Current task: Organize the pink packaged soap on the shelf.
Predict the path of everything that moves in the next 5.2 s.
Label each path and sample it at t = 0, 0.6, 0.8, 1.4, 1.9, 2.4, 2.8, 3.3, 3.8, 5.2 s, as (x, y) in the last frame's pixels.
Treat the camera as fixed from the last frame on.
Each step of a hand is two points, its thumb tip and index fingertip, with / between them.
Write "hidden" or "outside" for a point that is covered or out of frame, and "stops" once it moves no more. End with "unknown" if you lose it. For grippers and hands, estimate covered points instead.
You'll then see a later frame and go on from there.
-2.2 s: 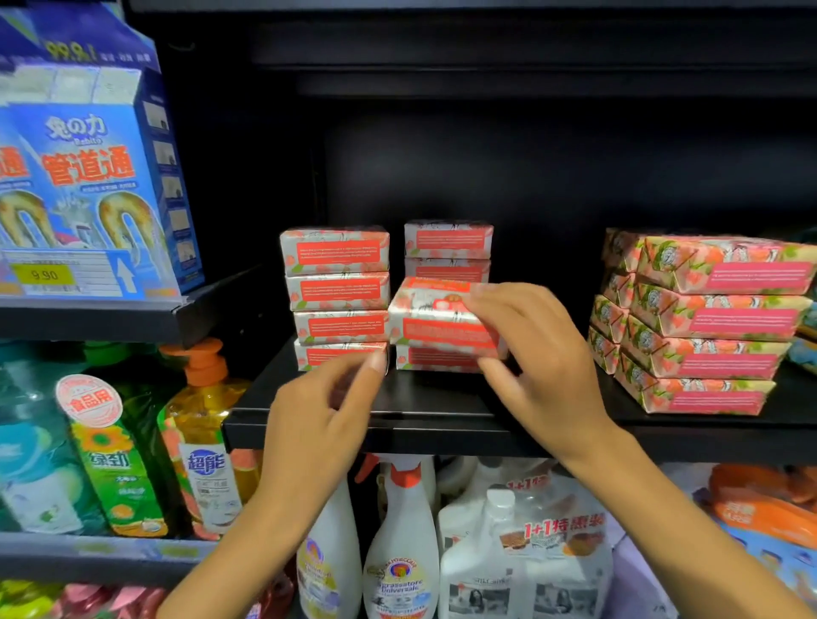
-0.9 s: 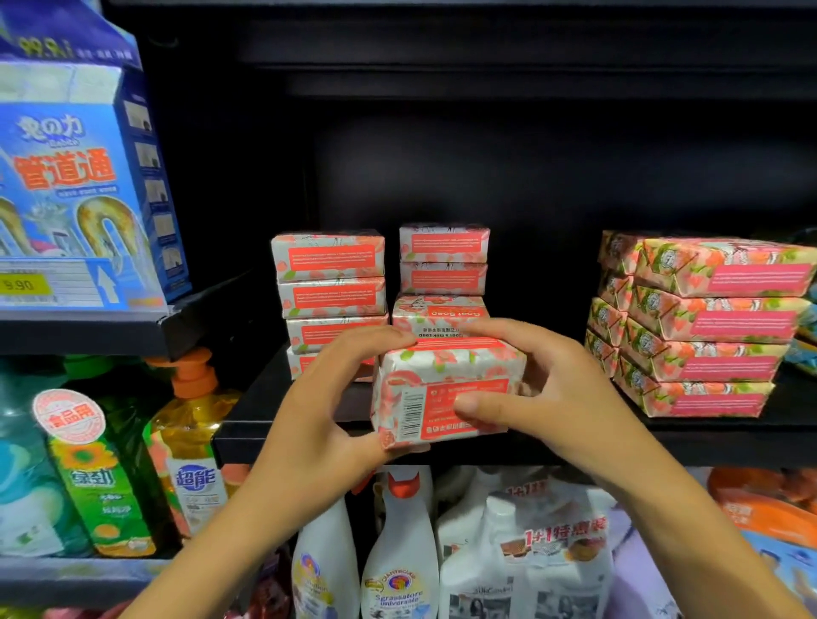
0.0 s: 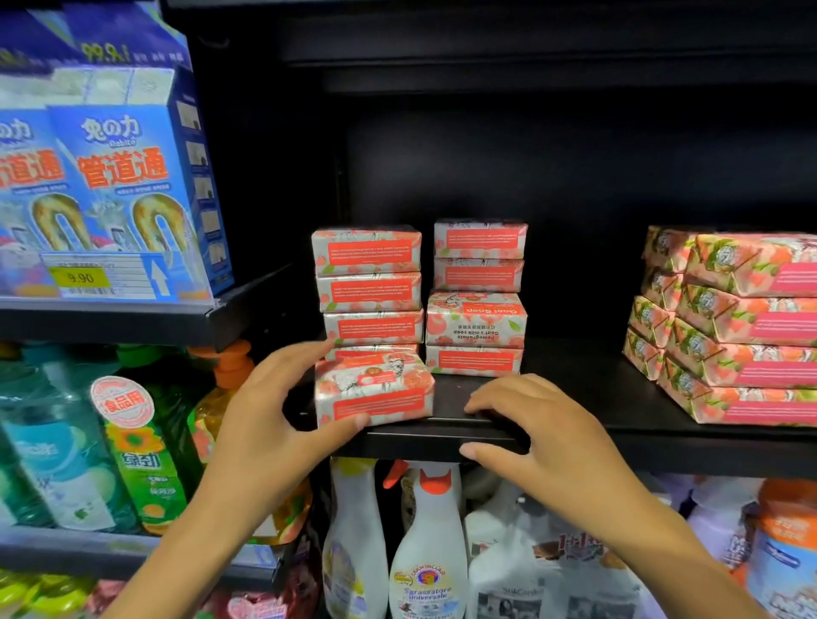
pink and white Goat Soap bar: (374, 387) (375, 372) (377, 365) (372, 373) stops
pink and white Goat Soap bar: (476, 319) (476, 319) (476, 319) (467, 323) (477, 340) (483, 332) (482, 347) (493, 351) (396, 321) (367, 322)
left hand: (367, 414)/(342, 338) (358, 400)/(360, 366) (360, 393)/(363, 360) (415, 406)/(407, 413) (445, 330)/(449, 349) (456, 369)/(440, 304) (457, 369)/(468, 348) (478, 387)/(465, 308) (391, 359)/(363, 293) (441, 399)/(434, 415)
right hand: (453, 445)/(455, 404) (462, 445)/(458, 412) (459, 446)/(455, 410) (481, 360)/(474, 303) (498, 350)/(491, 317) (475, 364)/(491, 307) (512, 352)/(519, 318) (511, 365)/(509, 312) (462, 369)/(480, 296) (470, 389)/(477, 330)

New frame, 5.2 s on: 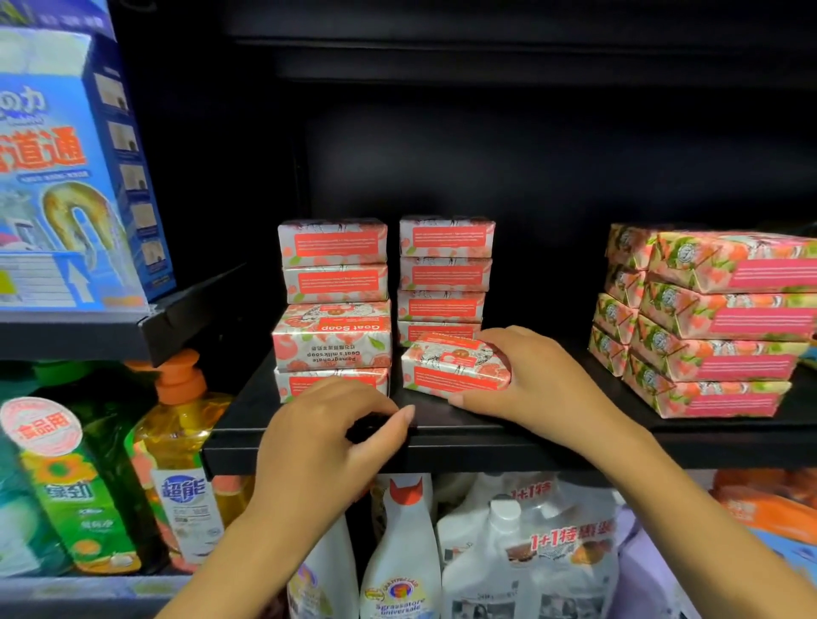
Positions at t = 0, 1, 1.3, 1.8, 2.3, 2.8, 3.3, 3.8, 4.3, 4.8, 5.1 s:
pink and white Goat Soap bar: (456, 366) (464, 363) (456, 373) (467, 342) (397, 338) (341, 294) (333, 295) stops
pink and white Goat Soap bar: (447, 237) (447, 237) (447, 237) (447, 237) (447, 237) (447, 237) (447, 237) (442, 242) (460, 309) (472, 342) (459, 357)
left hand: (410, 408)/(404, 424) (454, 439)/(423, 329) (444, 426)/(412, 323) (357, 340)/(362, 291) (385, 360)/(344, 292) (332, 303)/(297, 259) (346, 341)/(328, 317) (448, 414)/(438, 427) (407, 296)/(430, 325) (455, 394)/(434, 313) (459, 427)/(424, 321)
right hand: (441, 394)/(447, 332) (497, 365)/(502, 333) (464, 429)/(463, 300) (449, 364)/(493, 307) (428, 369)/(438, 309) (443, 463)/(433, 418) (458, 327)/(463, 291) (466, 262)/(474, 240) (494, 316)/(502, 282) (482, 377)/(487, 301) (488, 362)/(497, 321)

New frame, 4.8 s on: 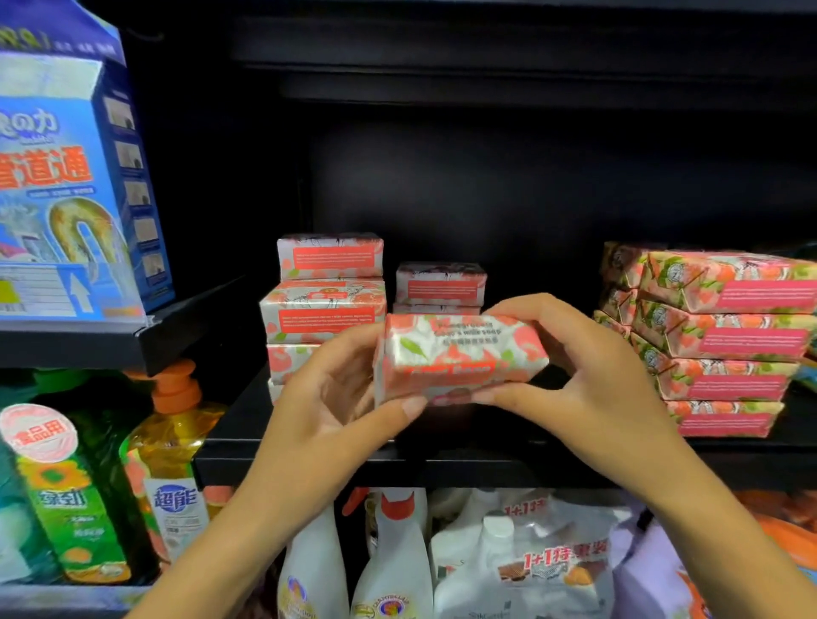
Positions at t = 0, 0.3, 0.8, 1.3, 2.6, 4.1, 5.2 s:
pink and white Goat Soap bar: (460, 357) (447, 372) (461, 370) (413, 355) (329, 265) stops
pink and white Goat Soap bar: (440, 283) (440, 283) (440, 283) (440, 283) (437, 283) (457, 375) (365, 417)
left hand: (440, 409)/(423, 329) (443, 443)/(414, 336) (457, 439)/(416, 301) (410, 406)/(372, 312) (430, 427)/(414, 440) (451, 443)/(428, 342) (373, 504)/(346, 384)
right hand: (469, 392)/(475, 317) (476, 377)/(484, 337) (454, 410)/(459, 335) (453, 392)/(472, 307) (444, 316)/(452, 272) (482, 395)/(483, 357) (434, 439)/(435, 371)

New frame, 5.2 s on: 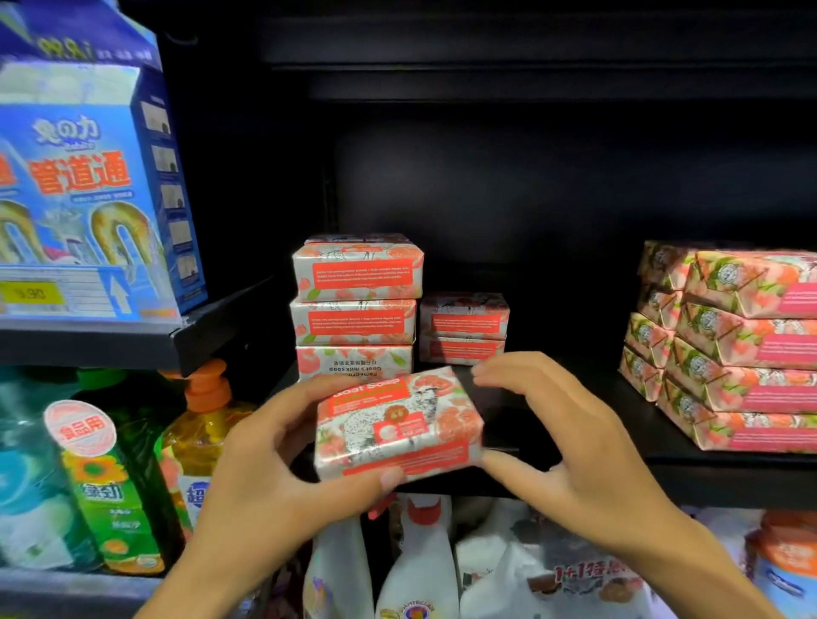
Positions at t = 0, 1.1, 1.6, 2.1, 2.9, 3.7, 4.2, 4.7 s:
pink and white Goat Soap bar: (398, 425) (349, 426) (354, 403) (336, 421) stops
pink and white Goat Soap bar: (463, 315) (463, 315) (463, 315) (463, 315) (498, 362) (506, 402) (482, 417) (462, 421)
left hand: (407, 516)/(376, 388) (367, 465)/(354, 412) (373, 435)/(355, 391) (400, 437)/(381, 404) (399, 361)/(434, 403) (494, 486)/(452, 342) (475, 466)/(452, 350) (452, 477)/(428, 373)
right hand: (467, 447)/(467, 376) (461, 480)/(456, 440) (461, 478)/(457, 441) (464, 367)/(469, 316) (519, 386)/(531, 338) (530, 421)/(529, 362) (522, 442)/(514, 310) (460, 430)/(488, 380)

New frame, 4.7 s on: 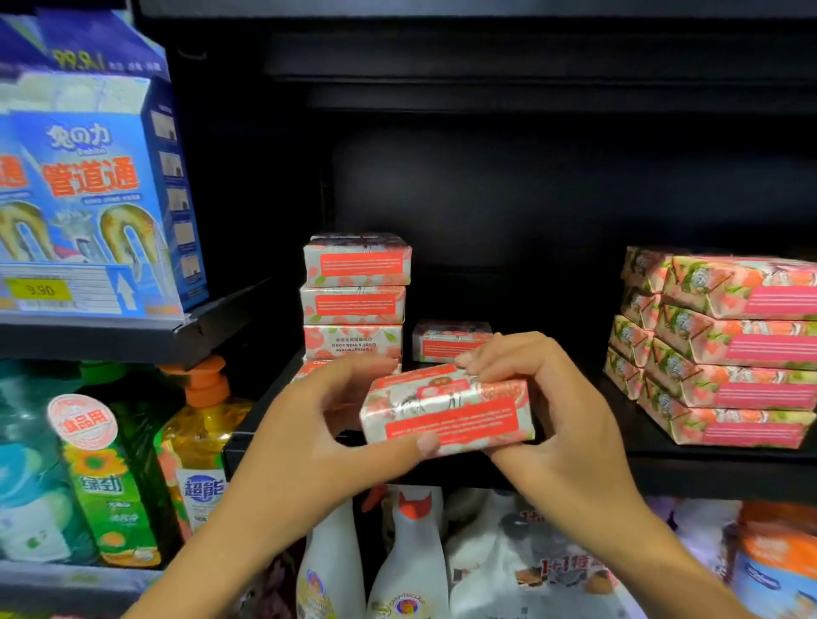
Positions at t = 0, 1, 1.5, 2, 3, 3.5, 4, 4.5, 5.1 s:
pink and white Goat Soap bar: (447, 410) (349, 358) stops
pink and white Goat Soap bar: (451, 341) (451, 341) (451, 341) (480, 379) (504, 399) (519, 399) (537, 394) (525, 392) (477, 374)
left hand: (437, 461)/(418, 367) (331, 376)/(329, 329) (450, 441)/(444, 432) (448, 446)/(446, 452) (497, 434)/(467, 376) (524, 472)/(480, 365) (517, 443)/(472, 336) (519, 451)/(485, 344) (477, 460)/(464, 451)
right hand: (446, 420)/(473, 373) (450, 473)/(433, 427) (444, 381)/(447, 325) (476, 371)/(482, 340) (517, 448)/(506, 322) (515, 458)/(525, 345) (531, 416)/(545, 363) (526, 451)/(521, 333) (477, 382)/(479, 345)

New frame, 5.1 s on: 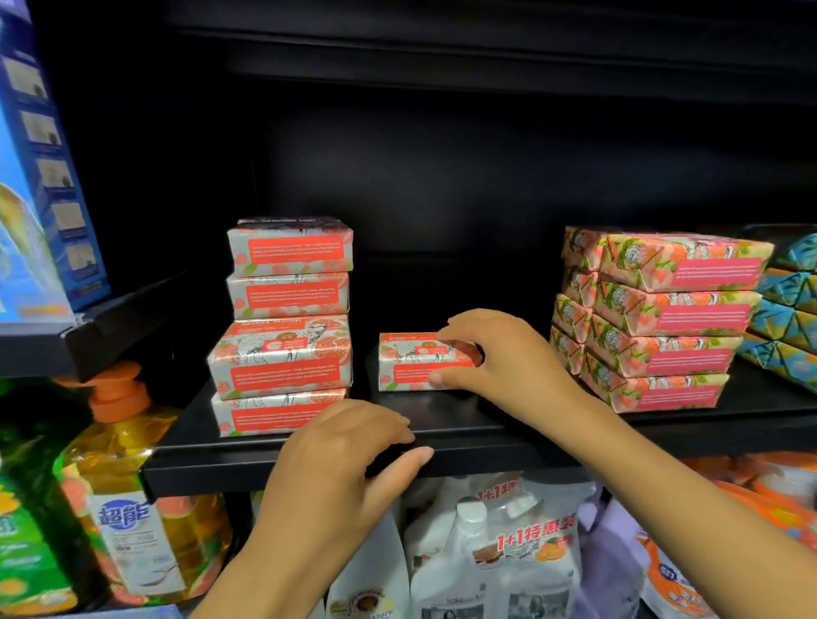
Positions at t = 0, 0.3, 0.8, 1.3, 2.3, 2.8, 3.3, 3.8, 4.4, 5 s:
pink and white Goat Soap bar: (277, 412) (277, 412) (277, 412) (277, 412) (282, 412) (278, 399) (380, 333) (448, 287) (419, 282) (408, 282)
pink and white Goat Soap bar: (281, 356) (281, 356) (281, 356) (281, 367) (433, 315) (397, 316) (414, 320) (436, 326) stops
pink and white Goat Soap bar: (428, 361) (414, 357) (400, 346) (408, 357) stops
left hand: (430, 450)/(416, 441) (406, 459)/(401, 448) (361, 465)/(356, 454) (315, 464)/(317, 450) (321, 432)/(267, 384) (304, 438)/(271, 370) (394, 360)/(359, 303) (457, 299)/(418, 266) (387, 328)/(393, 280) (365, 345)/(349, 323)
right hand: (427, 369)/(428, 331) (433, 362)/(430, 340) (416, 354)/(416, 337) (276, 391)/(292, 331) (418, 336)/(437, 284) (390, 332)/(396, 282) (436, 413)/(430, 360) (445, 462)/(427, 387) (444, 459)/(428, 386) (440, 410)/(428, 366)

